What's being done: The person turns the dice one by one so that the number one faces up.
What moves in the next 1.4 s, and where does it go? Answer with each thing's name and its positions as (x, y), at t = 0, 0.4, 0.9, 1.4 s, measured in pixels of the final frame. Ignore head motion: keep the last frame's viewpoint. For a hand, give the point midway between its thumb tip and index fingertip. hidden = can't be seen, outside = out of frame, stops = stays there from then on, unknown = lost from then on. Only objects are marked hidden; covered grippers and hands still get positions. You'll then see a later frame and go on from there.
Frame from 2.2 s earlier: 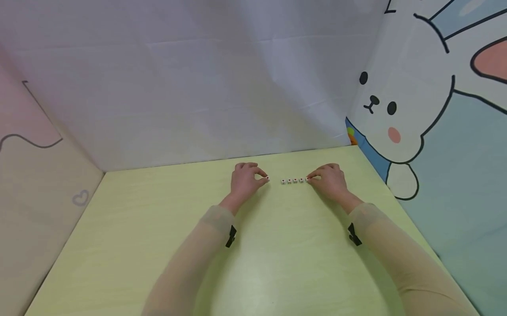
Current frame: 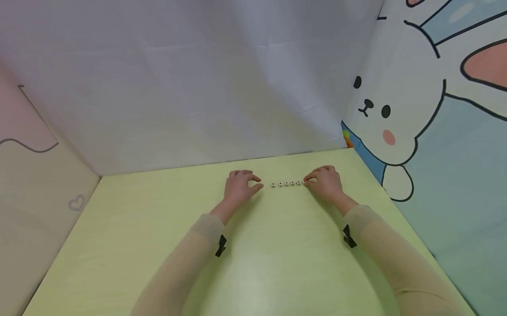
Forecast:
left hand: (259, 183) (251, 193) (242, 196) (235, 196)

